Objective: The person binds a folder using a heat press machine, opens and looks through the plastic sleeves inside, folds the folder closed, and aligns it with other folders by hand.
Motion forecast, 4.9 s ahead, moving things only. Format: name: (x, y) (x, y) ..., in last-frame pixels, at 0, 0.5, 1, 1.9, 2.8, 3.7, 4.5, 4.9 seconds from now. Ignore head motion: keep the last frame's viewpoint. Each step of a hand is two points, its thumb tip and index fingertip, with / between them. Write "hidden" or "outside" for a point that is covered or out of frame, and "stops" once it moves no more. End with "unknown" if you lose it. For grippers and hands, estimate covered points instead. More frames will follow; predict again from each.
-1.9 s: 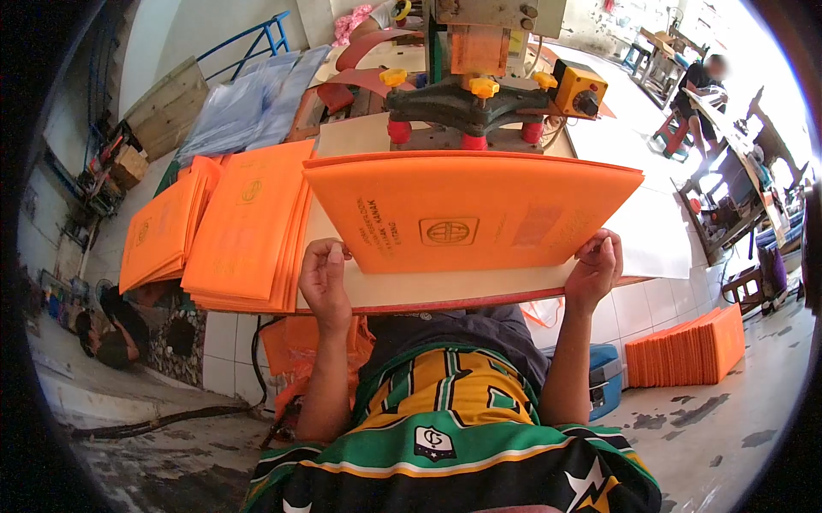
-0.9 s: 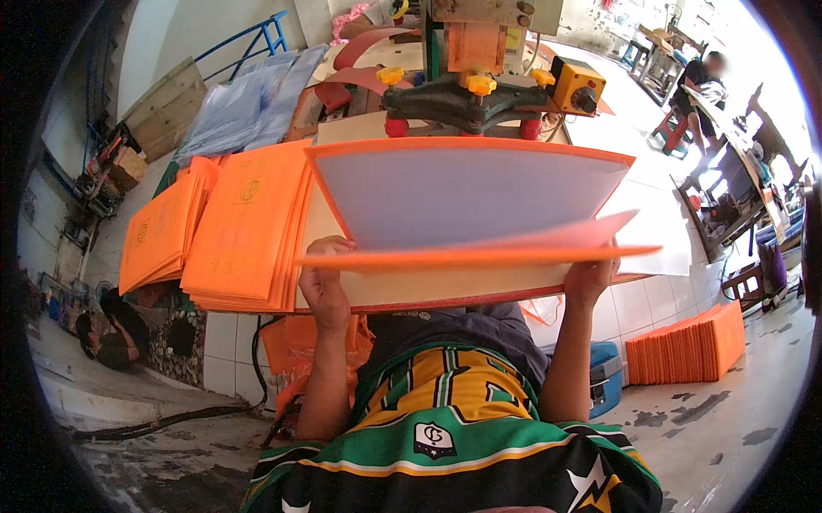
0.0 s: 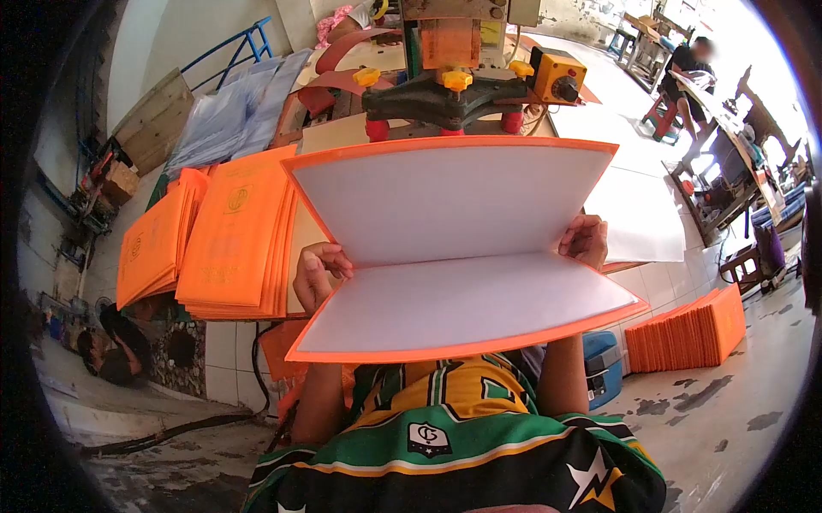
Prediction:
orange folder with gold lettering: (457, 251) (458, 234) (457, 224) (461, 245) (459, 237) (461, 238) (454, 219) (451, 219)
left hand: (310, 256)/(337, 252) (302, 237)/(329, 251) (314, 233)/(328, 242) (303, 233)/(328, 246) (304, 229)/(329, 243) (304, 229)/(329, 245) (287, 230)/(310, 228) (282, 238)/(299, 222)
right hand: (604, 225)/(578, 227) (611, 224)/(578, 223) (604, 231)/(590, 208) (607, 234)/(582, 218) (605, 239)/(572, 228) (609, 241)/(568, 225) (638, 240)/(599, 209) (610, 203)/(616, 173)

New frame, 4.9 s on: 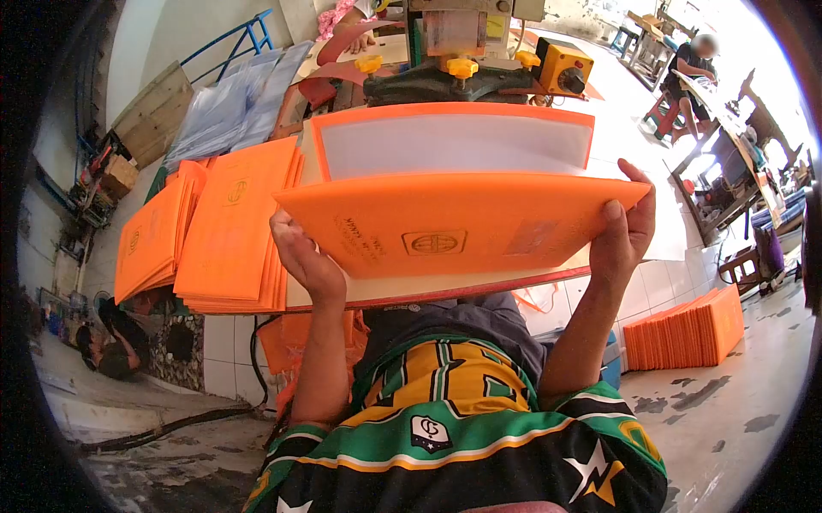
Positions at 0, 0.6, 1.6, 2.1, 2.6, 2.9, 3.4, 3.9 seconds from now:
orange folder with gold lettering: (456, 212) (452, 197) (452, 219) (445, 201) (443, 191) (440, 192) (438, 192) (448, 216)
left hand: (281, 230)/(300, 214) (357, 228)/(327, 198) (363, 263)/(350, 238) (365, 247)/(349, 222) (369, 242)/(356, 223) (365, 244)/(355, 221) (365, 243)/(356, 222) (346, 252)/(336, 226)
right hand: (616, 199)/(621, 170) (580, 142)/(599, 123) (568, 230)/(561, 213) (553, 217)/(547, 199) (548, 208)/(542, 199) (544, 208)/(542, 198) (543, 208)/(540, 200) (568, 233)/(558, 215)

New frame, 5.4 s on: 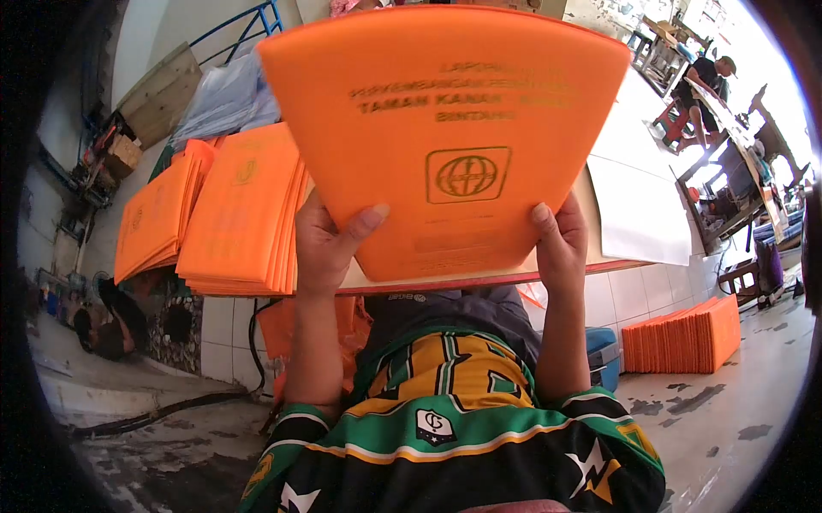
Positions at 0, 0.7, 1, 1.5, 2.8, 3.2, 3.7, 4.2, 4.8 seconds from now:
orange folder with gold lettering: (452, 151) (456, 147) (465, 153) (466, 143) (464, 156) (464, 161) (461, 158) (461, 150) (453, 126)
bunch of orange folders: (153, 215) (153, 215) (153, 215) (153, 215) (153, 217) (154, 216) (151, 221) (152, 221) (115, 211)
left hand: (375, 204)/(368, 186) (369, 234)/(366, 220) (219, 239)/(219, 230) (280, 274)/(248, 247) (146, 237)/(139, 246) (137, 246)/(133, 258) (133, 249)/(133, 261) (129, 249)/(135, 249) (72, 280)/(76, 259)
right hand: (543, 205)/(539, 173) (532, 217)/(532, 190) (533, 222)/(535, 196) (532, 215)/(536, 195) (534, 224)/(538, 201) (533, 227)/(536, 202) (534, 225)/(537, 198) (532, 217)/(536, 192) (523, 193)/(526, 174)

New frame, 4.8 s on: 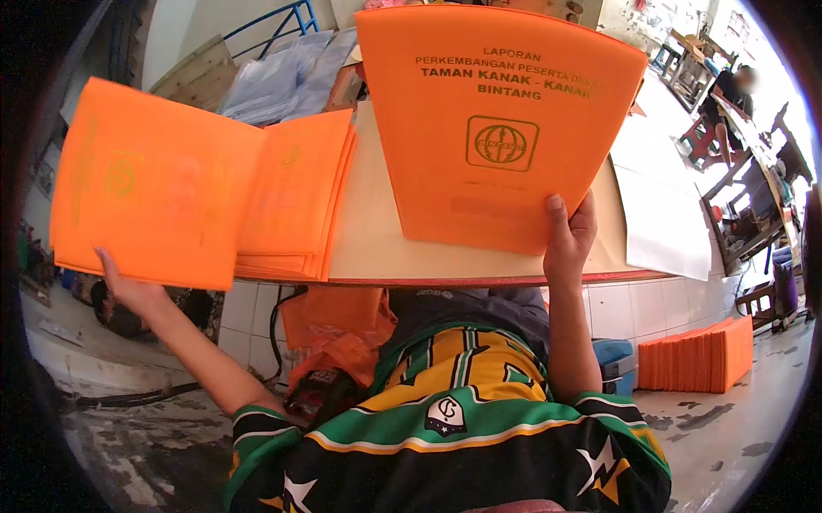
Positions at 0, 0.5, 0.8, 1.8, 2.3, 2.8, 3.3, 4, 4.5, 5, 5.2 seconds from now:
orange folder with gold lettering: (496, 131) (502, 129) (605, 108) (509, 58) (498, 49) (500, 39) (496, 53) (498, 60) hidden hidden hidden
bunch of orange folders: (154, 186) (283, 192) (412, 145) (491, 182) (501, 177) (497, 173) (497, 183) (502, 189) (504, 181) (526, 170) (526, 169)
left hand: (100, 248)/(106, 229) (192, 286)/(203, 234) (294, 216)/(290, 158) (375, 247)/(345, 199) (393, 242)/(379, 193) (396, 244)/(388, 190) (387, 245)/(401, 229) (401, 259)/(391, 209) (399, 237)/(398, 213) (428, 232)/(424, 192) (434, 238)/(427, 200)
right hand: (558, 196)/(561, 180) (556, 197)/(561, 179) (592, 204)/(571, 176) (594, 245)/(565, 206) (578, 257)/(563, 209) (576, 254)/(582, 205) (583, 260)/(575, 210) (581, 266)/(570, 217) (574, 262)/(565, 218) (591, 261)/(583, 217) (592, 260)/(583, 216)

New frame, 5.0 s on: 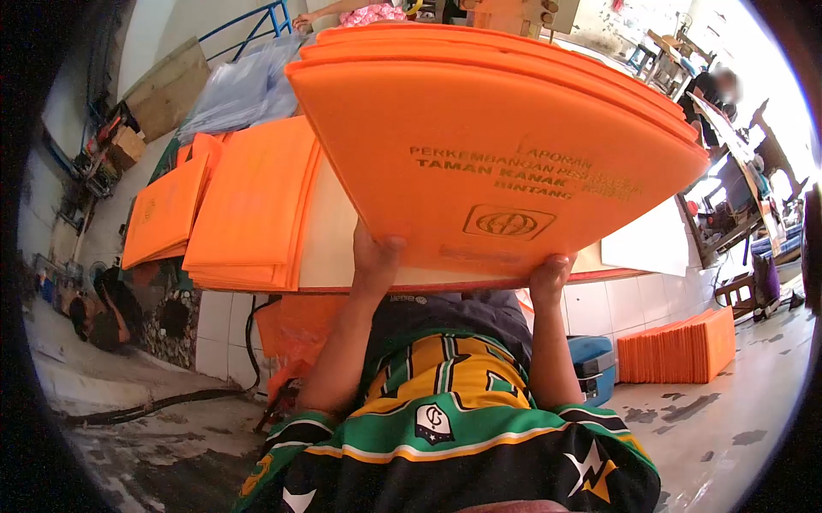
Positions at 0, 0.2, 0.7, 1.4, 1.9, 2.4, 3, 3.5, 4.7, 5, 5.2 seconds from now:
bunch of orange folders: (496, 173) (496, 172) (496, 153) (495, 152) (495, 152) (494, 153) (497, 153) (511, 147) stops
right hand: (565, 263)/(555, 218) (566, 262)/(556, 217) (563, 247)/(540, 218) unknown

